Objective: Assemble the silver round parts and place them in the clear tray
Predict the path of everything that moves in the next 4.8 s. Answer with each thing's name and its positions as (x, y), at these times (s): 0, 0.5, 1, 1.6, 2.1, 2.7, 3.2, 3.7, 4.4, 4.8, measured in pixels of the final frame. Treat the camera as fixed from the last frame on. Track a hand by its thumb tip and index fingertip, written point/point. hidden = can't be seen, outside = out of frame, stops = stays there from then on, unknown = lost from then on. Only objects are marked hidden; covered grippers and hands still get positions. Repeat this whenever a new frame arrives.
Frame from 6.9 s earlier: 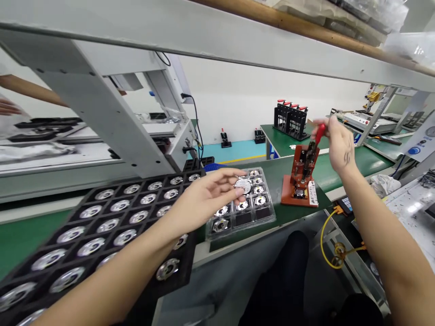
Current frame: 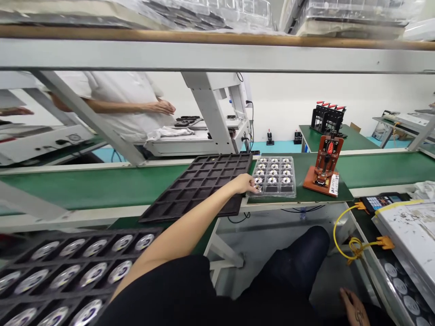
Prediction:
silver round watch case: (258, 188) (325, 197) (368, 220) outside outside outside outside stops
silver round watch case: hidden outside outside outside outside outside (411, 222) (380, 266) (379, 268) (365, 266)
left hand: (259, 193)/(252, 188) (320, 192)/(323, 195) (361, 216)/(366, 222) outside outside outside (406, 235)/(415, 219) (376, 274)/(383, 261) (370, 274)/(387, 264) (358, 273)/(371, 259)
right hand: (342, 287)/(340, 290) (341, 247)/(331, 245) (356, 222)/(369, 216) outside outside outside outside unknown

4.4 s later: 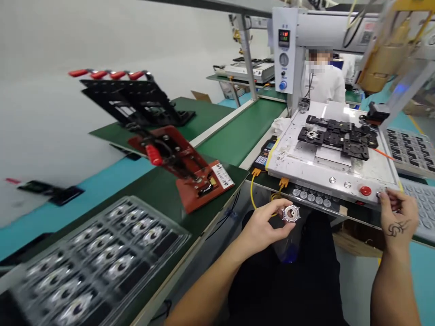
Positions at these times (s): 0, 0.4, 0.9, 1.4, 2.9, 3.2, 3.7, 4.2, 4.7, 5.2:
silver round watch case: (291, 214) (285, 222) (286, 220) (286, 216) (323, 208) (312, 210) (302, 213) (300, 216) stops
small silver back cover disc: hidden hidden hidden hidden (349, 216) (330, 212) (322, 217) (318, 222) (317, 220) (313, 219)
left hand: (290, 224)/(292, 206) (285, 232)/(284, 213) (287, 230)/(288, 213) (287, 225)/(286, 209) (323, 214)/(327, 203) (317, 219)/(312, 203) (299, 211)/(304, 204) (297, 213)/(304, 207) stops
right hand: (382, 194)/(388, 191) (384, 195)/(389, 190) (381, 195)/(389, 191) (381, 205)/(385, 204) (352, 215)/(348, 210) (331, 208)/(333, 211) (325, 212)/(328, 222) (321, 217)/(325, 227) (320, 216)/(323, 226) (316, 215)/(319, 224)

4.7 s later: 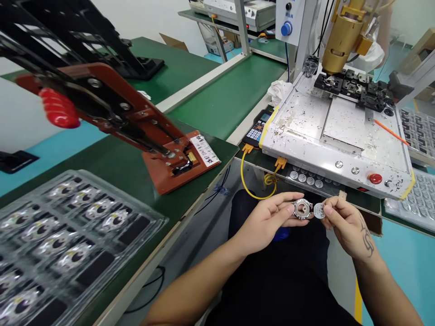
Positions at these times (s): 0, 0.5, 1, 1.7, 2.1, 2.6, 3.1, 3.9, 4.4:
small silver back cover disc: (319, 210) (316, 210) (310, 211) (330, 224) (330, 223) (330, 220) (316, 213) (304, 213) (302, 209)
left hand: (298, 206)/(305, 197) (300, 208)/(306, 196) (300, 209)/(306, 197) (309, 234)/(307, 203) (310, 235)/(308, 202) (312, 235)/(308, 204) (309, 224)/(307, 201) (306, 214)/(310, 202) (304, 216)/(308, 203)
right hand: (324, 207)/(325, 216) (321, 206)/(322, 215) (316, 207)/(317, 215) (337, 222)/(339, 229) (337, 222)/(338, 229) (337, 219)/(338, 226) (321, 211)/(322, 219) (309, 209)/(312, 218) (308, 210)/(311, 218)

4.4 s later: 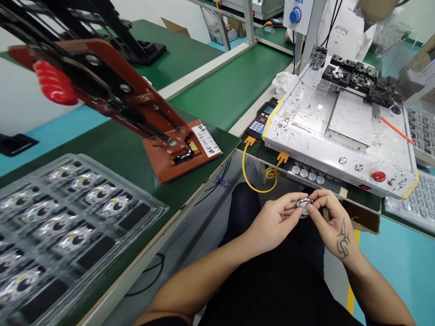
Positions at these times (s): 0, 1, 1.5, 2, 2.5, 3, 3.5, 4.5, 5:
silver round watch case: hidden hidden hidden hidden hidden (133, 159) (153, 152) hidden outside
silver round watch case: (304, 206) (294, 198) (285, 199) (281, 197) (251, 182) (198, 148) (179, 139) (162, 157) hidden
small silver back cover disc: (304, 204) (294, 195) (287, 195) (284, 193) (263, 174) (219, 143) (192, 138) hidden hidden
red-handled toggle press lever: (55, 83) (55, 83) (55, 83) (55, 83) (55, 83) hidden outside outside outside
left hand: (306, 210)/(310, 198) (297, 201)/(297, 198) (291, 202)/(288, 201) (284, 199)/(282, 199) unknown
right hand: (310, 204)/(312, 213) (296, 199)/(294, 194) (290, 199)/(291, 200) (285, 201)/(287, 184) (265, 183)/(256, 165) (220, 156)/(216, 138) (197, 147)/(191, 138) (118, 52)/(166, 92) unknown

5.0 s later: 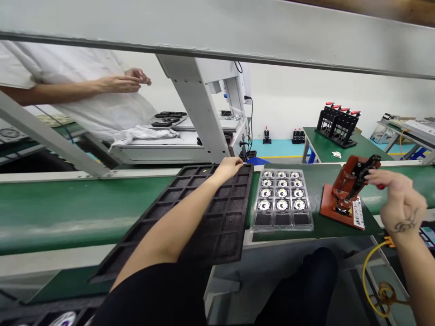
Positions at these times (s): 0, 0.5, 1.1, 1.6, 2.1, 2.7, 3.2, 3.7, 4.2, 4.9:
silver round watch case: (264, 205) (264, 205) (335, 211) outside hidden outside outside outside stops
left hand: (248, 165)/(244, 166) (279, 186)/(281, 186) (334, 214)/(334, 213) outside outside outside outside outside outside outside
right hand: (398, 178)/(372, 179) (390, 244)/(380, 228) (414, 285)/(398, 273) outside unknown

